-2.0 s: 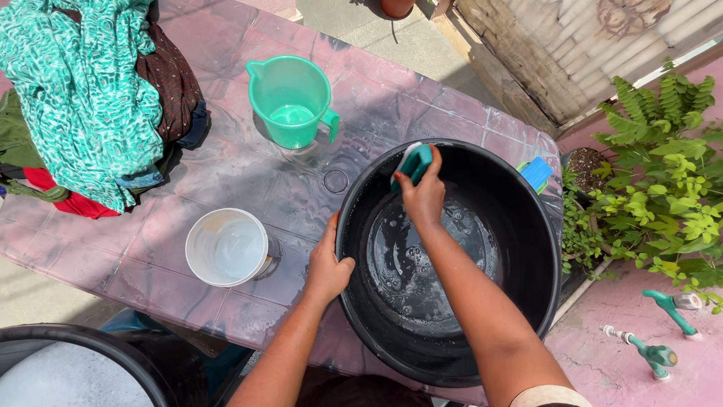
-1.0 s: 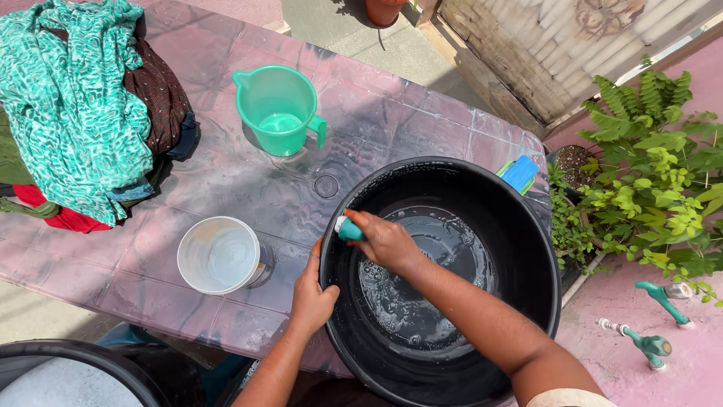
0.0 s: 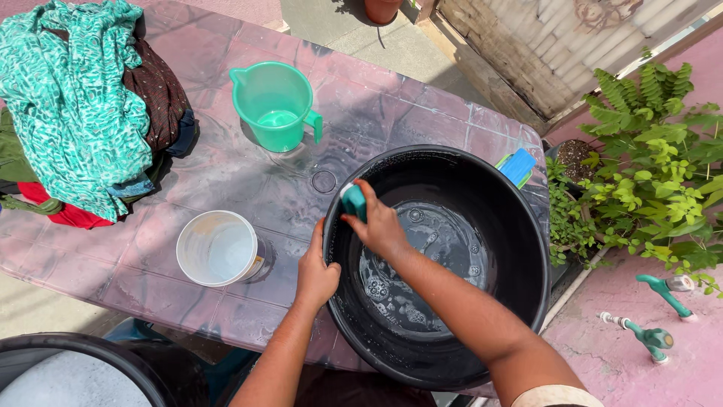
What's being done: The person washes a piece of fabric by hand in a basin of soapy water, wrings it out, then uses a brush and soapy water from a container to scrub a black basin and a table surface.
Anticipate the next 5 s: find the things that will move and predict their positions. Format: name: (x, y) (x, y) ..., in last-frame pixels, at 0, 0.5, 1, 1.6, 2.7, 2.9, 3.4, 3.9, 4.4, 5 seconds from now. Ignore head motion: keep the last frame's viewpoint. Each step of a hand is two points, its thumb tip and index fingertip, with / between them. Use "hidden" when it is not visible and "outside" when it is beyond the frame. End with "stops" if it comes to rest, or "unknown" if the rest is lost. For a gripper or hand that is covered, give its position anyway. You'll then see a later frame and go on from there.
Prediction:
black plastic wash basin: (436, 267) (432, 268) (435, 267) (424, 261) (431, 259) (433, 268) (431, 257) (427, 237) (431, 244) (421, 251)
teal scrub brush: (354, 201) (341, 221) (340, 226) (338, 202) (396, 321) (396, 213) (423, 192) (434, 245) (405, 284) (393, 319)
left hand: (332, 265)/(320, 214) (329, 272)/(314, 222) (333, 274)/(316, 225) (327, 234)/(316, 194) (333, 256)/(316, 214) (332, 258)/(323, 217) (330, 255)/(319, 215) (333, 251)/(319, 214) (335, 252)/(322, 214) (325, 242)/(320, 203)
right hand: (360, 205)/(382, 171) (347, 219)/(360, 182) (343, 231)/(350, 191) (336, 222)/(338, 175) (405, 330)/(384, 298) (394, 222)/(393, 204) (415, 205)/(427, 199) (430, 258)/(439, 232) (406, 294)/(411, 262) (384, 328)/(387, 295)

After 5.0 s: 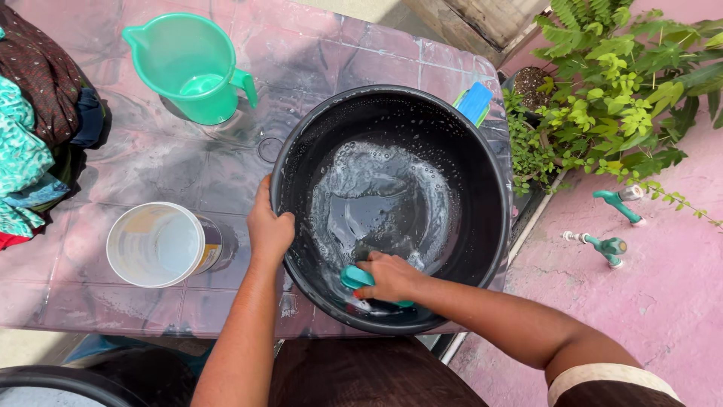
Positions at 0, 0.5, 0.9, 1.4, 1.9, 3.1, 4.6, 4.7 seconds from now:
black plastic wash basin: (390, 210) (420, 216) (409, 196) (386, 221) (388, 233) (395, 217) stops
teal scrub brush: (371, 283) (468, 132) (409, 275) (417, 181) (370, 175) (317, 238) (447, 229) (435, 256)
left hand: (285, 215)/(272, 173) (319, 196)/(319, 139) (310, 198)/(302, 142) (282, 242)/(263, 197) (279, 236)/(266, 192) (287, 237)/(264, 194) (296, 232)/(282, 200) (296, 233)/(283, 205)
right hand: (361, 293)/(362, 259) (451, 150)/(447, 131) (394, 285)/(397, 254) (408, 196)/(424, 169) (365, 182)/(360, 159) (304, 219)/(308, 217) (421, 224)/(447, 205) (410, 246)/(438, 230)

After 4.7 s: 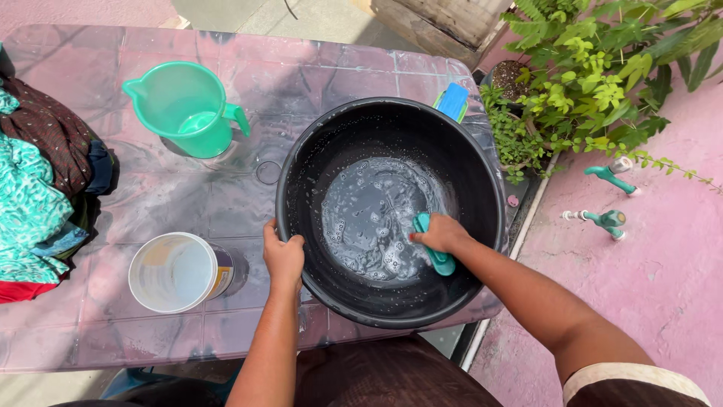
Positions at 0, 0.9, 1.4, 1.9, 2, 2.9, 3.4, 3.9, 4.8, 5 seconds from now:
black plastic wash basin: (391, 213) (383, 156) (295, 135) (375, 175) (376, 186) (350, 198) stops
teal scrub brush: (434, 243) (455, 240) (410, 248) (426, 252) (426, 247) (428, 186) (355, 117) (356, 112) (316, 96) (432, 117)
left hand: (299, 239)/(283, 216) (306, 225)/(281, 171) (233, 239)/(232, 176) (311, 252)/(336, 240) (328, 264)/(355, 261) (329, 237)/(331, 212) (336, 216)/(313, 188) (332, 218)/(298, 195) (348, 213)/(322, 187) (346, 215)/(322, 189)
right hand: (408, 237)/(433, 219) (443, 232)/(458, 217) (399, 242)/(412, 225) (423, 235)/(427, 232) (445, 236)/(444, 235) (418, 186)/(434, 156) (357, 141)/(361, 107) (350, 135)/(360, 104) (331, 116)/(330, 98) (420, 123)/(428, 103)

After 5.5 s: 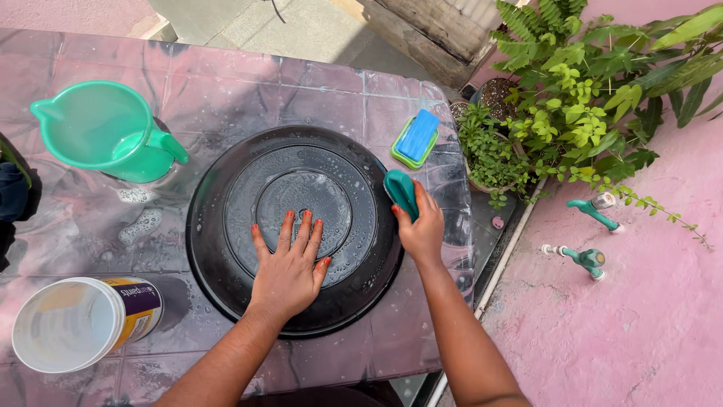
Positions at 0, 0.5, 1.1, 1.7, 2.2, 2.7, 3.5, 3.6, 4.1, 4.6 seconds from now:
black plastic wash basin: (297, 228) (297, 228) (297, 228) (297, 228) (306, 214) (302, 239) (299, 237) (299, 237) (301, 245) (294, 204)
teal scrub brush: (402, 196) (411, 276) (376, 286) (390, 303) (390, 286) (403, 186) (384, 274) (387, 297) (390, 234) (393, 147)
left hand: (325, 261)/(317, 222) (331, 261)/(323, 223) (333, 256)/(328, 219) (330, 260)/(323, 224) (251, 206)/(208, 181) (341, 284)/(325, 253) (354, 263)/(338, 219) (356, 261)/(340, 218) (363, 264)/(347, 221) (356, 211)/(334, 175)
right hand: (395, 211)/(413, 187) (408, 265)/(419, 250) (372, 284)/(388, 259) (381, 305)/(401, 284) (382, 280)/(408, 266) (392, 201)/(413, 180) (376, 284)/(387, 254) (375, 296)/(390, 267) (384, 249)/(394, 220) (383, 164)/(398, 143)

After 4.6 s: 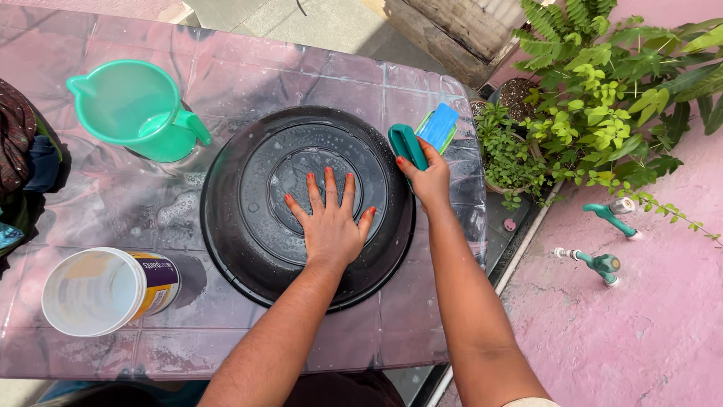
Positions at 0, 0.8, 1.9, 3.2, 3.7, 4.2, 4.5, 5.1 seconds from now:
black plastic wash basin: (310, 205) (314, 206) (317, 212) (313, 249) stops
teal scrub brush: (408, 148) (415, 258) (426, 229) (380, 200) (371, 210) (369, 196) (378, 204) (375, 212)
white plastic tub with yellow and purple label: (107, 291) (107, 291) (107, 291) (107, 291) outside outside outside outside
left hand: (371, 213)/(349, 176) (373, 212)/(351, 179) (294, 232)/(250, 203) (223, 298)/(186, 273) outside outside outside outside
right hand: (398, 166)/(413, 144) (412, 249)/(422, 243) (419, 218)/(427, 213) (383, 209)/(391, 189) (362, 232)/(378, 209) (367, 229)/(375, 207) (380, 241)/(382, 218) (378, 249)/(377, 225)

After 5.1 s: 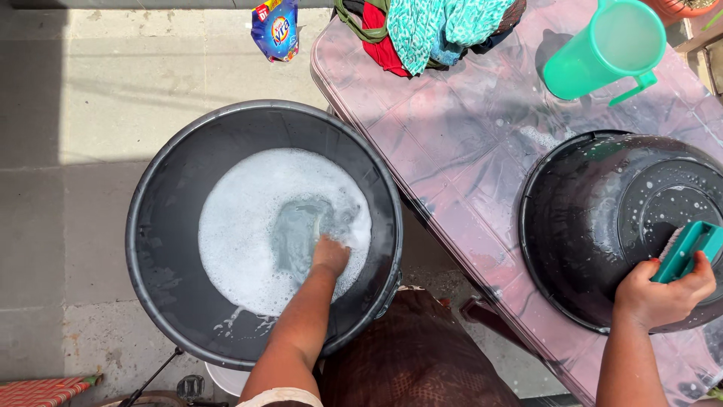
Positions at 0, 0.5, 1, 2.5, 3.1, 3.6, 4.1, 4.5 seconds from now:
teal scrub brush: (686, 252) (687, 252) (646, 248) (646, 248) (646, 248) (646, 248) (687, 247) (627, 232)
white plastic tub with yellow and purple label: (305, 234) (307, 239) (383, 220) (552, 251) (457, 134) (446, 142) stops
left hand: (339, 255)/(339, 257) (295, 270)/(319, 256) (370, 277)/(401, 265) (620, 286)/(601, 251) (491, 170)/(476, 165) (558, 224)/(570, 193) (609, 234)/(611, 199) (601, 229)/(607, 197)
right hand: (653, 277)/(691, 262) (653, 264)/(699, 258) (605, 216)/(633, 197) (587, 179)/(617, 167) (590, 186)/(626, 171) (579, 222)/(585, 206) (662, 259)/(692, 239) (626, 257)/(641, 232)

